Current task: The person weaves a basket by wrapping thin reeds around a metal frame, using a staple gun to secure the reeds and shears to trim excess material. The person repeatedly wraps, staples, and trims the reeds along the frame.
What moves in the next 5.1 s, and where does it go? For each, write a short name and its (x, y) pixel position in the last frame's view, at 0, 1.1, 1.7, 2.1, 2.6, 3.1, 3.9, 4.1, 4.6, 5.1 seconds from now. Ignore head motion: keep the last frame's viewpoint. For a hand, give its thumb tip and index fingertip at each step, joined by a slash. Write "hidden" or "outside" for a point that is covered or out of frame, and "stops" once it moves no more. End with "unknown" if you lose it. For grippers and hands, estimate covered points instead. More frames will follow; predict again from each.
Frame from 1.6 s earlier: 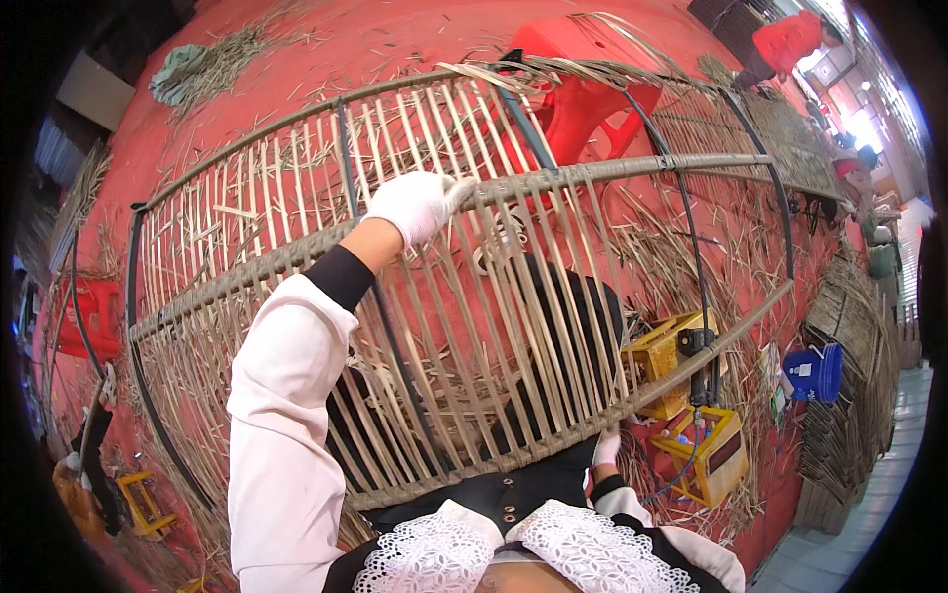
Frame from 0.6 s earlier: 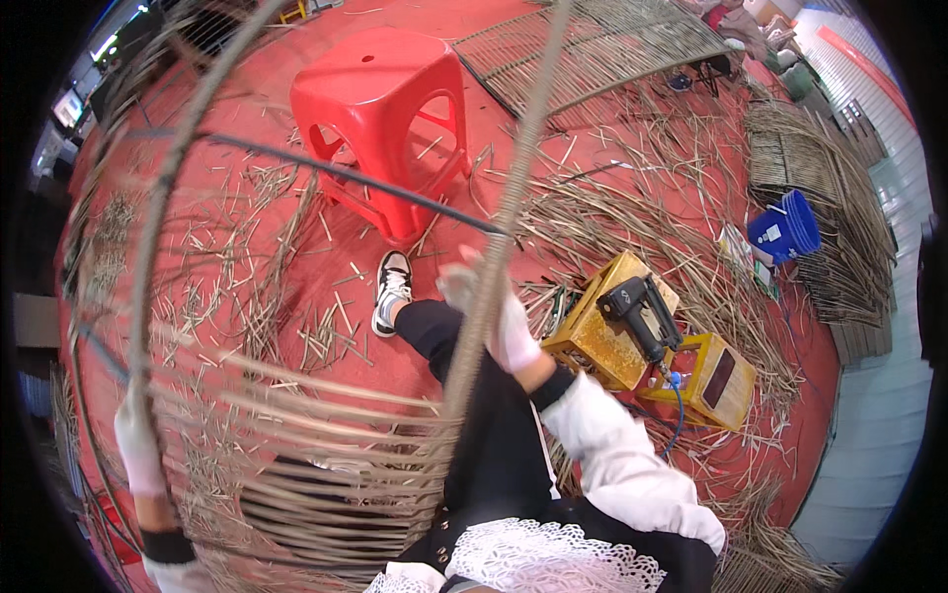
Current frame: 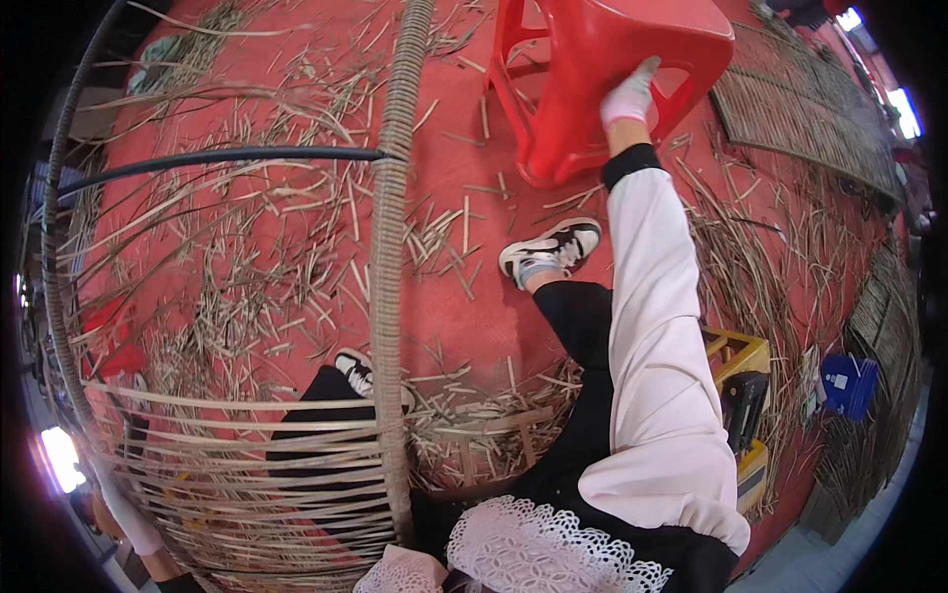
metal frame woven with reeds: (163, 430) (203, 564) (589, 449) (650, 505) (873, 455) (827, 495) (269, 403) (246, 380) (256, 323) (268, 311)
red plastic stool: (607, 67) (196, 220) stops
thin tan reed strip: hidden hidden hidden hidden hidden hidden hidden hidden (154, 198) (189, 166)
left hand: (93, 465)/(95, 443) outside/(163, 551) outside/(676, 581) unknown
right hand: (657, 60)/(626, 70) (711, 343)/(673, 369) (738, 477)/(719, 490) (761, 482)/(742, 488) (785, 526)/(774, 522) (765, 510)/(749, 511) (622, 449)/(609, 463) (551, 467)/(543, 471) (465, 576)/(460, 561) (242, 134)/(230, 104)

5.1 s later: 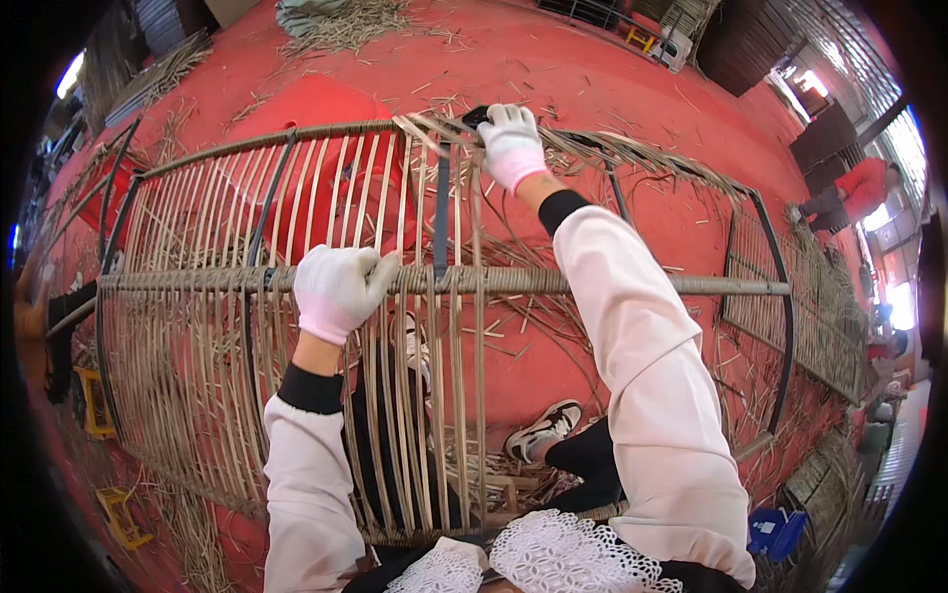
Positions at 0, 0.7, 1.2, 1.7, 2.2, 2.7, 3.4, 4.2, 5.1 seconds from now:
metal frame woven with reeds: (438, 285) (441, 281) (437, 283) (438, 283) (440, 283) (438, 283) (439, 284) (453, 425) (453, 425)
thin tan reed strip: (430, 133) (522, 178) (463, 152) (460, 157) (463, 76) (486, 100) (490, 158) (506, 482) (497, 499)
left hand: (398, 256)/(370, 280) (402, 250)/(371, 276) (400, 255)/(367, 283) (400, 256)/(369, 283) (402, 257)/(371, 283) (397, 255)/(366, 284) (395, 253)/(366, 281) (510, 465)/(502, 447) (503, 526)/(507, 539)
right hand: (476, 147)/(480, 119) (582, 238)/(574, 260) (508, 157)/(502, 146) (495, 148)/(491, 133) (485, 144)/(491, 122) (495, 118)/(491, 115) (493, 169)/(491, 152) (495, 484)/(493, 485) (493, 499)/(495, 494)

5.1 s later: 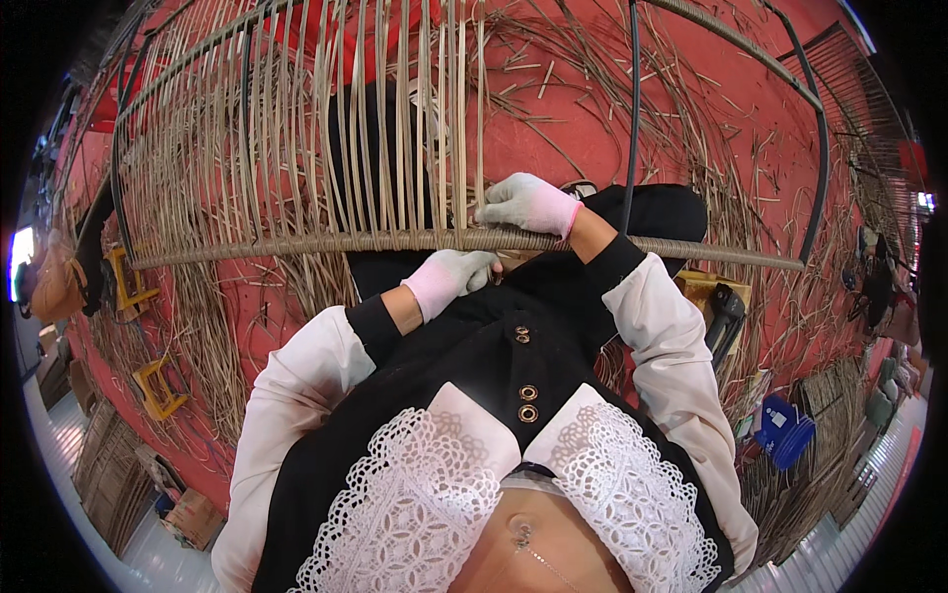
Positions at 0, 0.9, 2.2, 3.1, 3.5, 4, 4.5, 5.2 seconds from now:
metal frame woven with reeds: (422, 44) (438, 15) outside outside (447, 17) (446, 23) (453, 23) (437, 5)
black pneumatic staple gun: (723, 319) (723, 319) (723, 319) (754, 343) (673, 52) outside (808, 276) (730, 300)
thin tan reed strip: (481, 200) (492, 23) outside (499, 4) (497, 23) (508, 44) (484, 47) (496, 38)
left hand: (492, 252)/(497, 274) outside outside outside outside outside outside outside
right hand: (481, 213)/(488, 217) outside (534, 10)/(526, 5) (745, 345)/(743, 344) (691, 95)/(691, 112) outside (809, 286)/(803, 297) (757, 285)/(778, 284)

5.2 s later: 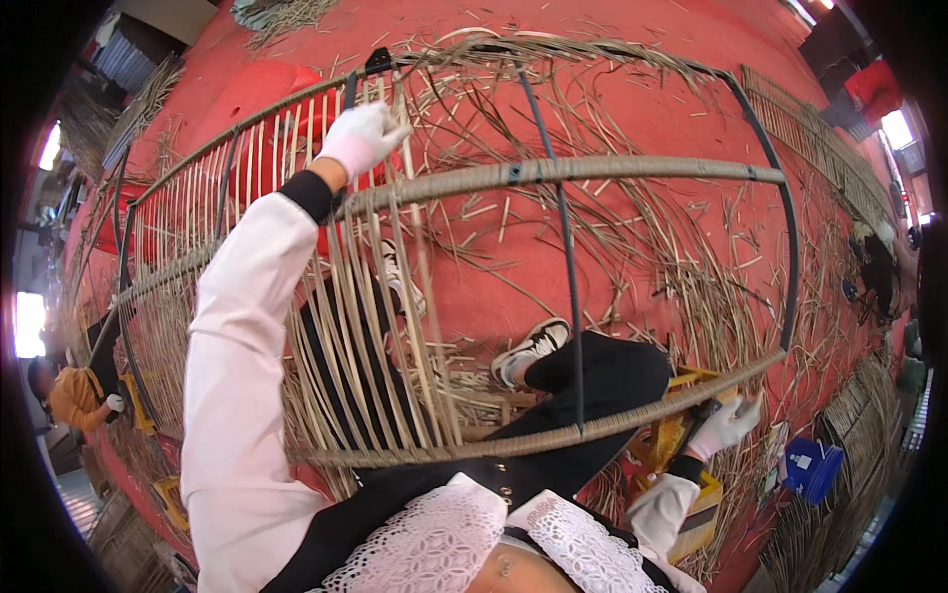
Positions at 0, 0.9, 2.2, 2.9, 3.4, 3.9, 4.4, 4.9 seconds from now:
metal frame woven with reeds: (370, 205) (360, 238) (361, 244) (364, 245) (367, 249) (371, 252) stops
thin tan reed strip: hidden (415, 59) (423, 58) (404, 51) (410, 56) (441, 57) (459, 101) (438, 77)
left hand: (407, 128)/(382, 140) (403, 65)/(400, 49) (405, 65)/(403, 57) (399, 53)/(398, 44) (407, 65)/(408, 56) (412, 63)/(412, 52) stops
right hand: (730, 396)/(753, 388) (417, 90)/(407, 83) (413, 87)/(406, 74) (409, 41)/(413, 46) (411, 37)/(414, 50) (421, 89)/(417, 77) (457, 144)/(461, 140) (429, 106)/(444, 90)

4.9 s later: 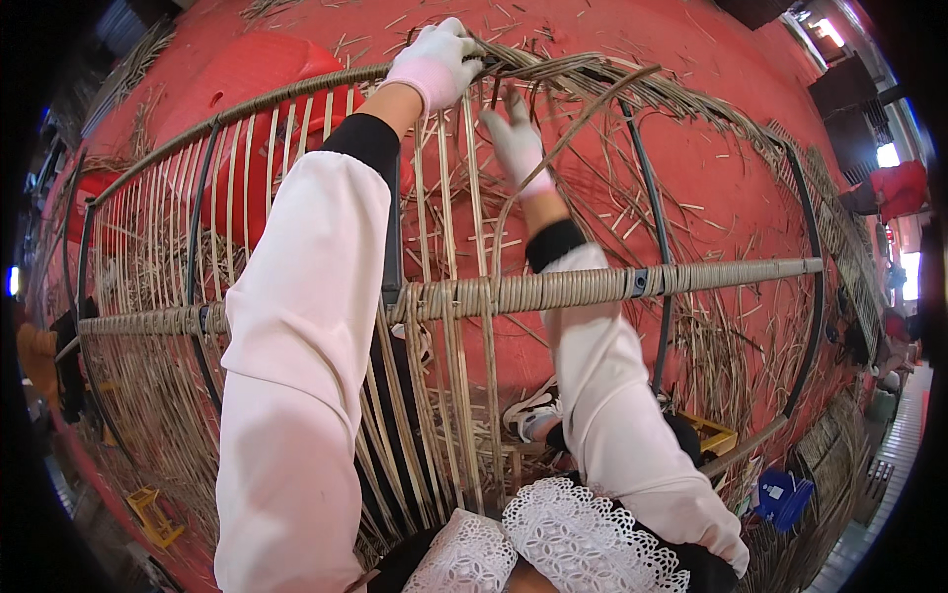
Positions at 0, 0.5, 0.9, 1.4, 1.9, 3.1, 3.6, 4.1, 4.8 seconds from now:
metal frame woven with reeds: (397, 302) (394, 306) (396, 306) (400, 308) (398, 308) (396, 298) (464, 481) stops
thin tan reed strip: (499, 89) (481, 57) (483, 51) (486, 51) (492, 63) (522, 318) (500, 417) (495, 426) (521, 464)
left hand: (477, 63)/(473, 52) (460, 54)/(478, 49) (470, 59)/(478, 52) (478, 70)/(473, 50) (487, 64)/(490, 52) (486, 18)/(472, 3) (509, 545)/(522, 545) (524, 524)/(532, 524) (556, 471)/(552, 464)
right hand: (481, 124)/(496, 105) (498, 36)/(483, 40) (500, 31)/(479, 40) (501, 33)/(482, 41) (505, 33)/(484, 48) (541, 430)/(540, 422) (517, 499)/(520, 498) (515, 509)/(518, 508) (520, 517)/(522, 511)

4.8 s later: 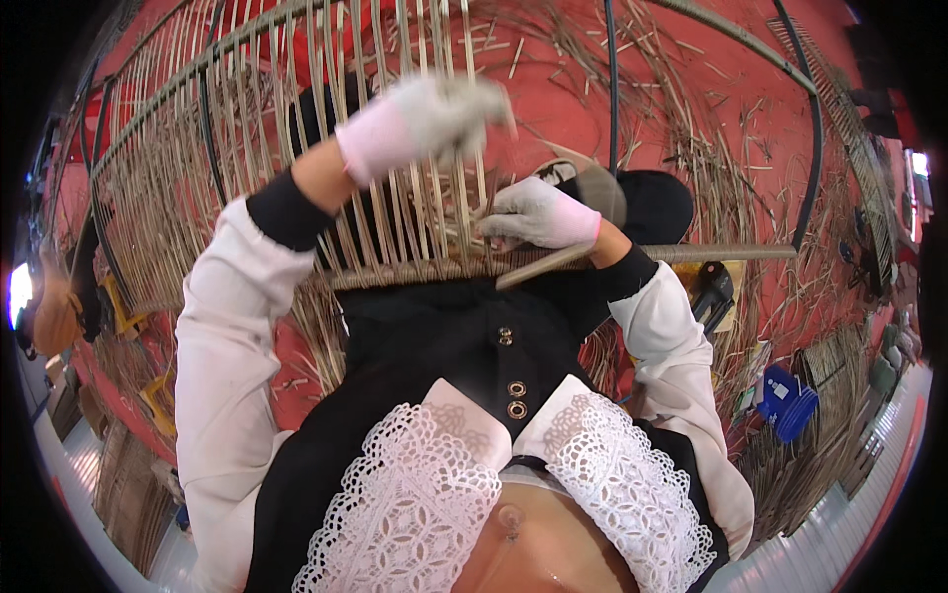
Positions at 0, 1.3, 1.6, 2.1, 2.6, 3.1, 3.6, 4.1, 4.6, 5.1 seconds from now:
metal frame woven with reeds: (378, 44) (374, 11) (377, 6) (405, 18) (397, 25) (391, 19) (382, 16) (385, 10) (386, 23) (371, 63)
black pneumatic staple gun: (713, 296) (713, 296) (713, 296) (702, 299) (782, 199) outside (787, 196) (712, 300) (726, 247) (726, 247)
thin tan reed strip: (481, 163) (475, 59) (463, 23) (442, 53) (458, 59) (495, 65) (466, 69) stops
left hand: (488, 82)/(492, 100) outside outside outside outside outside outside outside outside outside
right hand: (482, 231)/(488, 234) (463, 10)/(471, 15) (516, 28)/(500, 22) (683, 305)/(700, 307) (776, 221)/(771, 237) outside (789, 218)/(785, 235) (698, 296)/(721, 300) (508, 74)/(500, 64) outside

